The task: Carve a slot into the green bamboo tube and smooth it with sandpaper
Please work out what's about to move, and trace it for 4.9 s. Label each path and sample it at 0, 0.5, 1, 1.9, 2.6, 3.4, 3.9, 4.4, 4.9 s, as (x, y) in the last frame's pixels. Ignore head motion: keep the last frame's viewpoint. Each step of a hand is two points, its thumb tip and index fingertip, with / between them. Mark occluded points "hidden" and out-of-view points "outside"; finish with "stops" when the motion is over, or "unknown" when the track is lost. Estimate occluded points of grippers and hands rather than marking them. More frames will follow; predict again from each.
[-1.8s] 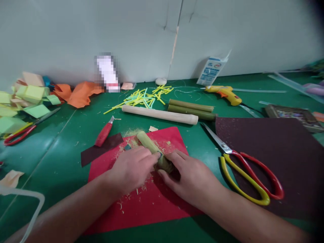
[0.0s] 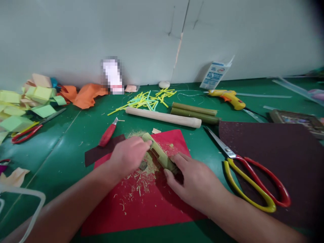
small dark sandpaper piece: (151, 142) (150, 139) (155, 146) (168, 164) (166, 163) (160, 154) (159, 153) (159, 153) (168, 164)
left hand: (147, 145)/(149, 143) (149, 149)/(152, 145) (154, 156)/(157, 152) (159, 163)/(163, 158) (158, 163)/(162, 157) (154, 159)/(159, 153) (156, 162)/(160, 157) (157, 163)/(162, 157) (158, 163)/(164, 158)
right hand: (169, 169)/(172, 168) (169, 169)/(171, 168) (169, 171)/(170, 168) (170, 172)/(174, 170) (170, 170)/(172, 169) (169, 171)/(171, 162) (168, 174)/(170, 169) (167, 174)/(172, 171) (169, 172)/(174, 172)

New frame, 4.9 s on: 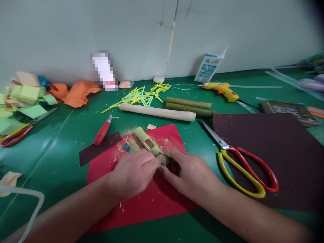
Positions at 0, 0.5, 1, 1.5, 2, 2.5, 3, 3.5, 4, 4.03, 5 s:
small dark sandpaper piece: (163, 159) (158, 149) (157, 149) (156, 148) (164, 155) (163, 156) (164, 157) (152, 145) (163, 156) (163, 157) (145, 136)
right hand: (164, 166)/(169, 166) (162, 168)/(167, 161) stops

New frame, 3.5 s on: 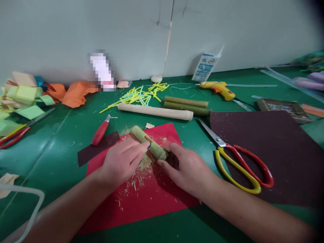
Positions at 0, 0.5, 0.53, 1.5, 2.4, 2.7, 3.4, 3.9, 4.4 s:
small dark sandpaper piece: (150, 144) (161, 155) (161, 155) (143, 135) (142, 136) (147, 141) (139, 133) (143, 138) (146, 141)
left hand: (144, 154)/(150, 147) (151, 157)/(156, 150) (151, 156)/(156, 149) (146, 148)/(150, 145) (143, 144)/(146, 142) (144, 146)/(148, 143) (143, 143)/(146, 142) (146, 146)/(148, 146) (146, 148)/(149, 148)

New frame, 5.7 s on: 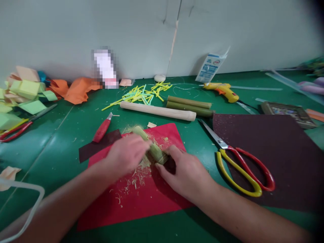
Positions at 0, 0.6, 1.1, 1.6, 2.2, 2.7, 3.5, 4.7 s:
small dark sandpaper piece: (150, 144) (139, 131) (149, 142) (155, 149) (152, 143) (155, 150) (157, 152) (138, 130)
left hand: (148, 149)/(150, 147) (144, 142)/(146, 141) (148, 149)/(151, 147) (149, 151)/(153, 148) (151, 152)/(154, 151) (148, 150)/(152, 147) (148, 153)/(153, 148) (141, 142)/(144, 139)

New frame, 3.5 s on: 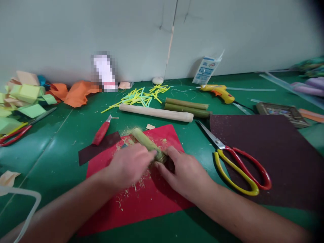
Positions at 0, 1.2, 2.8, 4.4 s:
small dark sandpaper piece: (156, 153) (137, 131) (134, 133) (149, 146)
left hand: (148, 154)/(152, 149) (141, 143)/(143, 140) (131, 135)/(135, 131) (145, 146)/(146, 147)
right hand: (161, 163)/(167, 162) (161, 162)/(165, 159) (161, 161)/(162, 155) (160, 161)/(163, 159)

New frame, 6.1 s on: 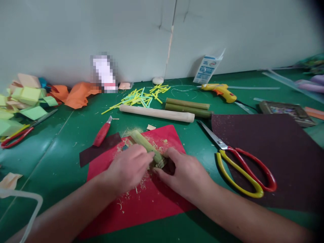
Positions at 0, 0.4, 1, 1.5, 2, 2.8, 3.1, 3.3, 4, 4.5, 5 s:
small dark sandpaper piece: (153, 155) (138, 136) (154, 156) (152, 147) (148, 142) (146, 141) (147, 142) (147, 142) (157, 155) (152, 150) (157, 157)
left hand: (146, 152)/(149, 151) (142, 147)/(142, 149) (147, 154)/(149, 155) (150, 153)/(152, 154) (150, 153)/(153, 153) (148, 150)/(151, 152) (149, 151)/(151, 153) (149, 151)/(151, 153) (151, 155)/(153, 156) (148, 151)/(150, 153) (152, 157)/(153, 159)

